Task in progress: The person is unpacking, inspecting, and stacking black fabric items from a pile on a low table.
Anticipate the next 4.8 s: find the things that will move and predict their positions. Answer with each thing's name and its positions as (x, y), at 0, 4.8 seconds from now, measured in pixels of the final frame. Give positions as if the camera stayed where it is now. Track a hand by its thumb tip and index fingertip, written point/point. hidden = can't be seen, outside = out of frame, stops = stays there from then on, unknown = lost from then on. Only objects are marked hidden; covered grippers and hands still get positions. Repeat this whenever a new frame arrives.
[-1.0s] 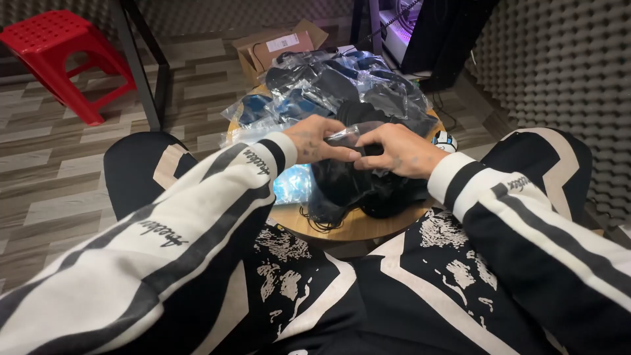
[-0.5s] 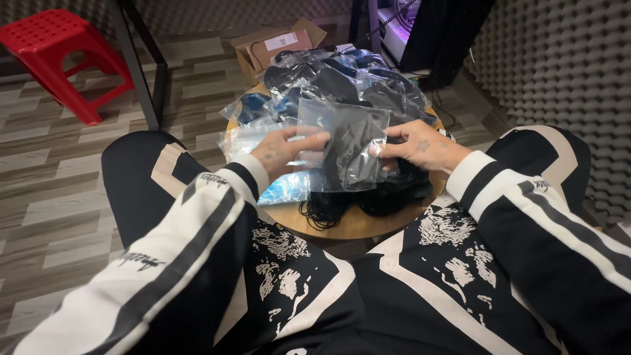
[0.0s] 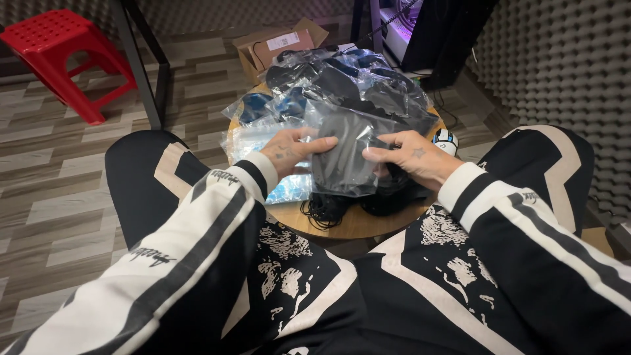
left hand: (339, 142)/(329, 138) (299, 162)/(293, 175)

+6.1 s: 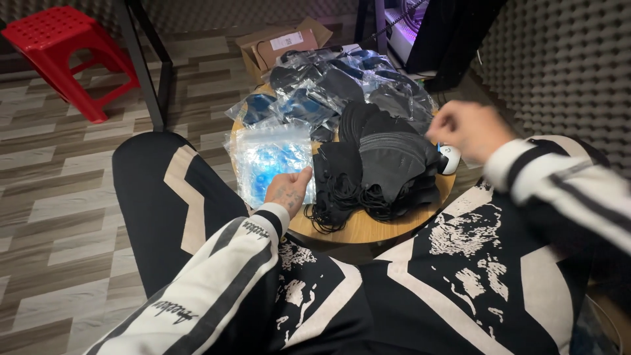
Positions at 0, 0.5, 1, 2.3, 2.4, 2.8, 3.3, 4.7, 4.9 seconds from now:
small bunch of black face masks: (337, 176) (337, 176) (337, 176) (327, 186) (329, 186) (330, 187) (325, 182) (335, 190) (335, 191)
black face mask: (393, 161) (393, 161) (393, 158) (390, 160) (389, 160) (392, 160) (391, 158) (339, 186) (339, 187)
left hand: (308, 171)/(306, 195) (314, 174)/(315, 197) (318, 170)/(317, 191) (319, 178)/(312, 183) (322, 178)/(315, 183) (324, 180)/(318, 184) (318, 171)/(312, 179) (307, 151)/(326, 152) (307, 153)/(325, 151)
right hand: (432, 135)/(438, 130) (402, 173)/(417, 145) (416, 154)/(421, 142) (401, 166)/(408, 147) (402, 170)/(411, 147) (406, 166)/(417, 144) (414, 145)/(414, 140) (362, 175)/(355, 180) (359, 174)/(350, 181)

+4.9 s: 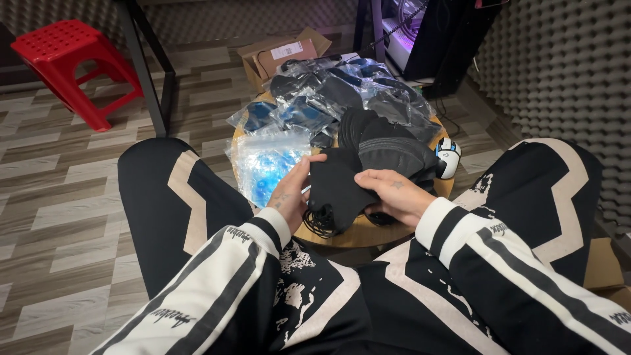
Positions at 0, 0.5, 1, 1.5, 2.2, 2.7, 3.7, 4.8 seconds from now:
small bunch of black face masks: (333, 193) (335, 196) (327, 197) (328, 198) (326, 194) (317, 190) (334, 198) (336, 193)
black face mask: (392, 161) (392, 161) (392, 161) (392, 161) (390, 160) (344, 188) (340, 195) hidden
left hand: (306, 156)/(323, 154) (332, 170)/(329, 182) (318, 179)/(312, 188) (318, 179)/(313, 188) (316, 177)/(311, 184) (316, 166)/(314, 178) (320, 164)/(321, 184) (322, 158)/(332, 165)
right hand: (357, 177)/(348, 184) (354, 177)/(348, 182) (393, 168)/(398, 154) (398, 172)/(410, 147) (415, 145)/(412, 141) (370, 166)/(362, 165) (356, 179)/(357, 179) (356, 171)/(347, 178)

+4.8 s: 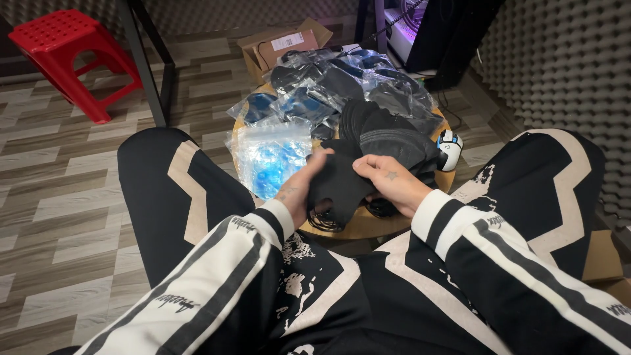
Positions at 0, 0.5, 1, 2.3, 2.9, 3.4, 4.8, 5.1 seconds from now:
small bunch of black face masks: (337, 185) (328, 186) (330, 186) (323, 180) (328, 191) (335, 186) (328, 186) (329, 185)
black face mask: (394, 148) (394, 148) (394, 148) (370, 158) (335, 181) (338, 181) hidden hidden
left hand: (322, 149)/(333, 157) (318, 169)/(313, 179) (320, 168)/(315, 178) (317, 158)/(311, 171) (321, 152)/(325, 169) (318, 149)/(321, 168) (312, 162)/(308, 173) (313, 161)/(308, 173)
right hand: (357, 163)/(348, 171) (387, 160)/(390, 149) (394, 165)/(407, 137) (388, 142)/(384, 139) (356, 165)/(357, 162) (354, 164)/(356, 164) (397, 155)/(400, 143) (400, 159)/(411, 136)

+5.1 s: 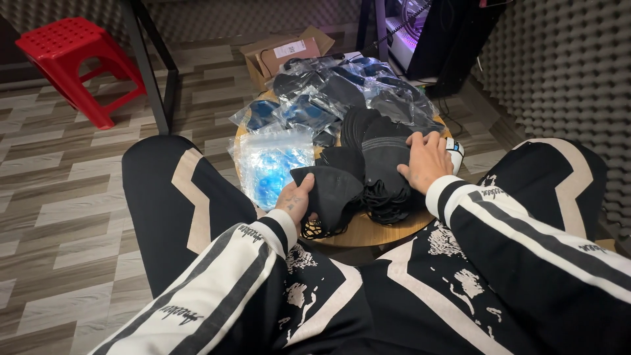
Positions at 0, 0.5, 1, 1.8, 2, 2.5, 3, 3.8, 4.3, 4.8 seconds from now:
black face mask: (388, 163) (390, 163) (390, 158) (332, 191) (337, 190) (341, 193) hidden hidden hidden hidden
left hand: (314, 170)/(309, 181) (317, 171)/(311, 181) (315, 170)/(310, 180) (321, 167)/(321, 174) (326, 168)/(325, 173) (317, 156)/(320, 175) (303, 150)/(324, 147) (328, 174)/(325, 182) (320, 175)/(316, 184) (321, 176)/(319, 185)
right hand: (401, 168)/(412, 145) (407, 159)/(414, 145) (418, 142)/(416, 138) (355, 169)/(352, 166) (362, 168)/(363, 163) (361, 170)/(363, 168) (359, 169)/(351, 179) (357, 172)/(356, 176) (403, 162)/(411, 144) (410, 164)/(421, 143)

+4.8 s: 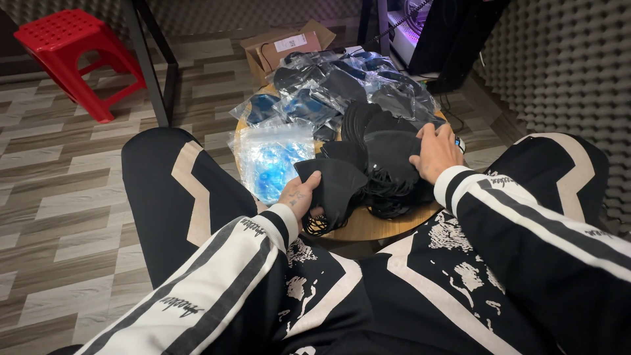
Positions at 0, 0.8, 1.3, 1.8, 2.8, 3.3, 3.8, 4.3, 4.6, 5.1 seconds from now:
black face mask: (392, 156) (380, 168) (342, 184) (347, 184) hidden hidden hidden hidden hidden hidden
black face mask: hidden hidden hidden hidden (392, 154) (392, 154) (392, 154) (392, 157) (385, 159) (337, 186)
left hand: (322, 170)/(320, 179) (316, 164)/(312, 171) (331, 166)/(329, 172) (321, 154)/(321, 174) (310, 144)/(332, 147) (316, 165)/(314, 175) (317, 168)/(313, 177) (316, 165)/(311, 172) (305, 162)/(300, 169) (322, 162)/(318, 168)
right hand: (411, 159)/(422, 138) (397, 150)/(391, 149) (364, 168)/(366, 165) (364, 172)/(368, 168) (359, 165)/(351, 177) (390, 163)/(394, 155) (402, 168)/(416, 140) (406, 143)/(408, 136) (409, 138)/(406, 135) (363, 168)/(364, 164)

